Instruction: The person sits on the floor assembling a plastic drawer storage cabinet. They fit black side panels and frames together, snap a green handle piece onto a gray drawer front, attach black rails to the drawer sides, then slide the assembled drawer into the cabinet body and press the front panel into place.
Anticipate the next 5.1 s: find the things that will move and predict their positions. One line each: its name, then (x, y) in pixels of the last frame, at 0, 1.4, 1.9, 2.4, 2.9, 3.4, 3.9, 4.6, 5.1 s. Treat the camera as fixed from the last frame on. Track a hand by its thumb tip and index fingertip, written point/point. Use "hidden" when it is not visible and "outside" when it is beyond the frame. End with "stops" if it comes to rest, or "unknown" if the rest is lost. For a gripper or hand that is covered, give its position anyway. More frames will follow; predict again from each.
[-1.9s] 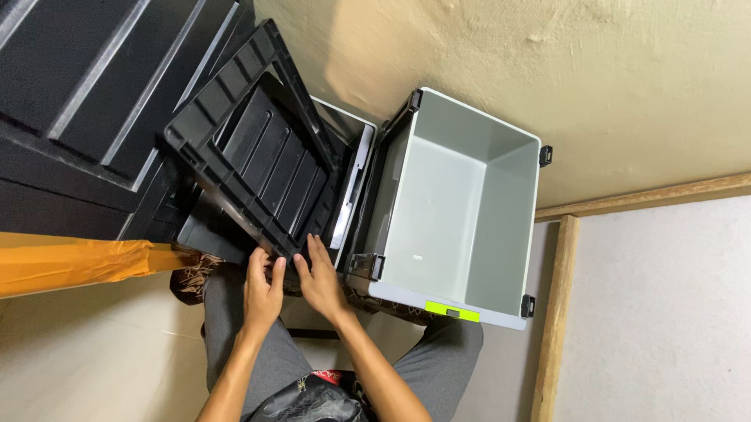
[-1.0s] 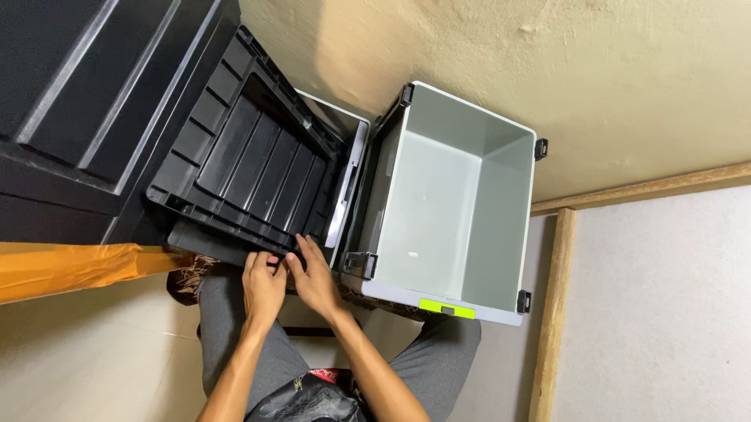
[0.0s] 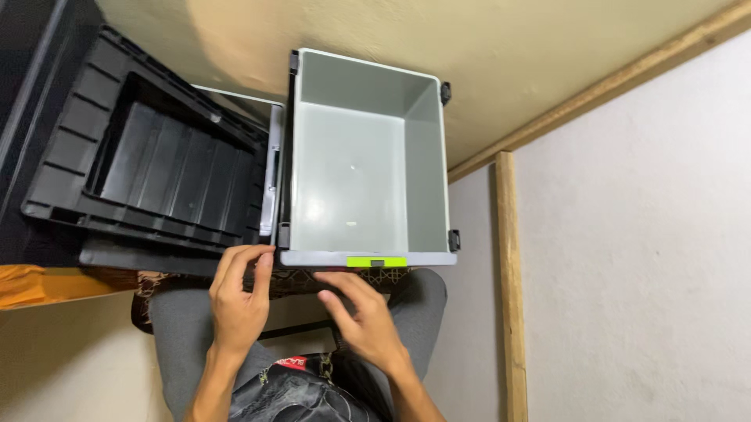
left hand: (267, 256)/(268, 248) (383, 276)/(383, 250) (381, 279)/(375, 251) (365, 280)/(370, 250) stops
right hand: (324, 297)/(320, 275) (393, 279)/(408, 254) (391, 273)/(398, 248) (394, 275)/(406, 255) (398, 276)/(383, 272) (400, 271)/(390, 254) (401, 271)/(390, 257) (404, 270)/(391, 257) (408, 272)/(394, 257)

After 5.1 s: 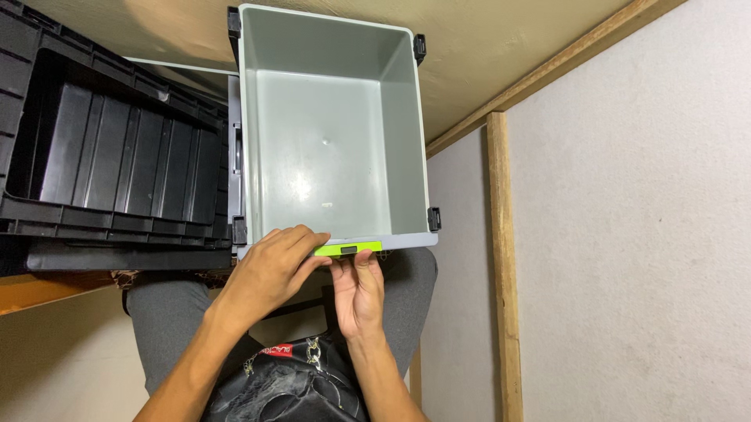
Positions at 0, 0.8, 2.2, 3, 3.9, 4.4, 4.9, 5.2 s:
left hand: (321, 261)/(324, 236) (325, 262)/(321, 238) (320, 263)/(323, 237) (316, 257)/(306, 242) (321, 255)/(301, 244) (321, 258)/(307, 242) stops
right hand: (369, 251)/(354, 236) (368, 250)/(355, 238) (351, 245)/(333, 243) (342, 242)/(329, 246) (344, 247)/(332, 242) (359, 252)/(351, 237) (360, 249)/(351, 240) (363, 254)/(357, 241)

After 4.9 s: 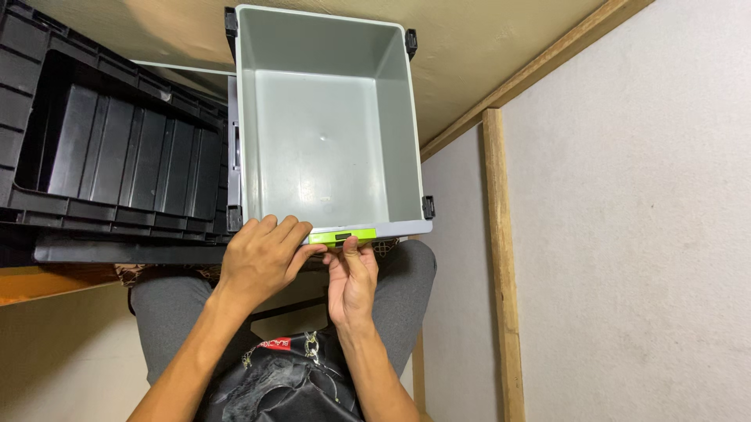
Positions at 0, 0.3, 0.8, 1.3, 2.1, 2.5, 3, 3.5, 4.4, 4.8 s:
lime green handle piece: (341, 236) (340, 252) (339, 253) (326, 266) (311, 282) (284, 289) (225, 306) (182, 299) (200, 221) (204, 212)
left hand: (320, 244)/(304, 230) (314, 238)/(305, 224) (323, 264)/(318, 241) (311, 286)/(319, 260) (294, 302)/(289, 273) (271, 310)/(275, 275) (210, 318)/(219, 290) (170, 311)/(179, 293) (190, 231)/(206, 226) (186, 222)/(206, 219)
right hand: (355, 236)/(347, 228) (358, 240)/(353, 229) (356, 255)/(352, 241) (346, 273)/(341, 256) (328, 294)/(327, 274) (281, 318)/(270, 308) (255, 310)/(254, 283) (210, 296)/(199, 274) (205, 247)/(214, 223) (209, 243)/(221, 216)

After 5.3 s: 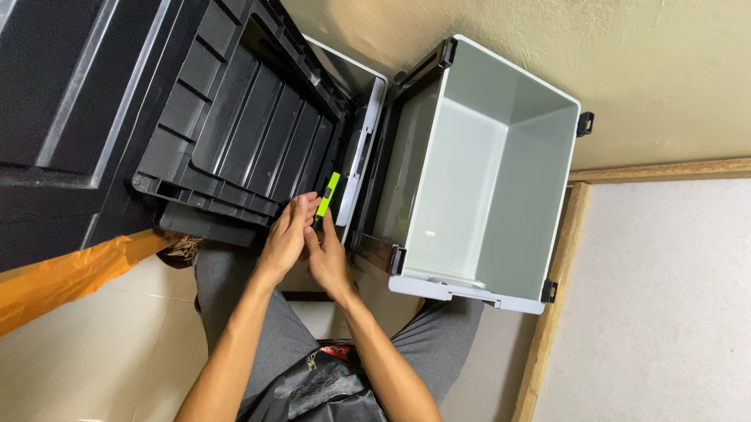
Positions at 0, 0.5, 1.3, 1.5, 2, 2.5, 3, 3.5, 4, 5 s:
lime green handle piece: (327, 196) (329, 197) (344, 196) stops
left hand: (299, 198)/(314, 193) (292, 208)/(308, 199) (397, 278)/(397, 242) (401, 277)/(404, 237) (401, 270)/(403, 234) (402, 268)/(405, 234) (387, 257)/(386, 227) (400, 273)/(394, 225) (394, 279)/(381, 221) (384, 276)/(384, 229)
right hand: (308, 230)/(328, 206) (310, 240)/(330, 214) (406, 327)/(405, 297) (433, 324)/(449, 309) (415, 299)/(434, 277) (416, 296)/(433, 275) (415, 296)/(431, 276) (424, 297)/(434, 272) (401, 275)/(417, 232) (400, 275)/(417, 236)

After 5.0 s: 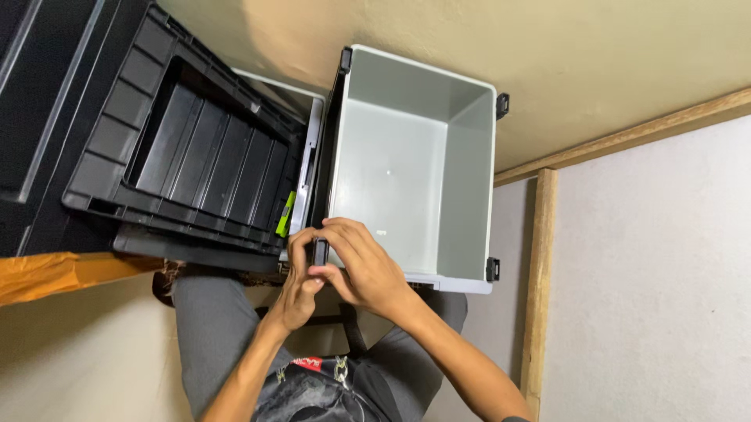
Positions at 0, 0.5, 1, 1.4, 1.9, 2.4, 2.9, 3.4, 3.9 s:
black plastic corner post: (318, 252) (314, 248) (311, 244) (319, 260) (329, 274) (343, 293) (343, 291) (311, 276) (269, 263)
left hand: (318, 279)/(316, 234) (316, 277)/(311, 229) (304, 267)/(296, 231) (305, 297)/(286, 260) (331, 330)/(305, 300) (340, 344)/(324, 320) (344, 344)/(330, 300) (305, 329)/(312, 293) (240, 311)/(257, 266)
right hand: (313, 270)/(319, 229) (309, 270)/(316, 227) (332, 261)/(327, 222) (367, 266)/(361, 222) (344, 303)/(360, 250) (365, 312)/(371, 264) (355, 320)/(373, 275) (338, 323)/(335, 294) (268, 338)/(271, 295)

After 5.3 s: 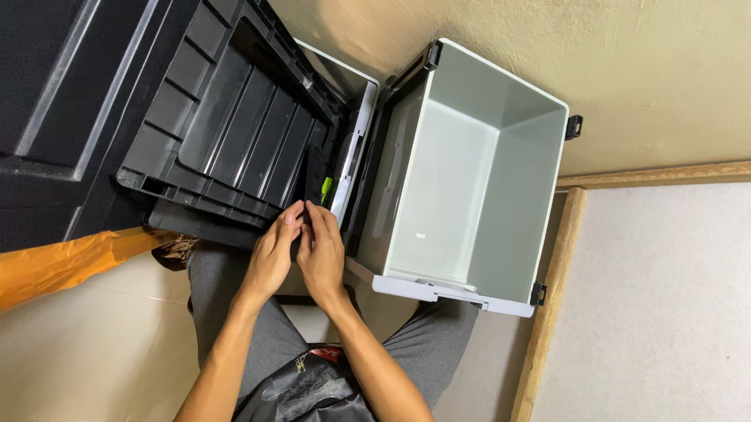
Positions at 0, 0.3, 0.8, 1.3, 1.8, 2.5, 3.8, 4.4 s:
black plastic corner post: (539, 294) (539, 294) (539, 294) (539, 294) (539, 294) (544, 300) (577, 317) (542, 367)
left hand: (286, 217)/(297, 204) (287, 217)/(300, 205) (292, 224)/(304, 210) (440, 303)/(442, 280) (553, 347)/(566, 305) (540, 340)/(561, 274) (558, 339)/(567, 301) (534, 402)/(542, 360)
right hand: (307, 228)/(310, 202) (303, 229)/(308, 204) (307, 256)/(315, 226) (448, 342)/(452, 330) (556, 325)/(575, 297) (546, 311)/(555, 287) (580, 333)/(604, 309) (587, 363)/(595, 338)

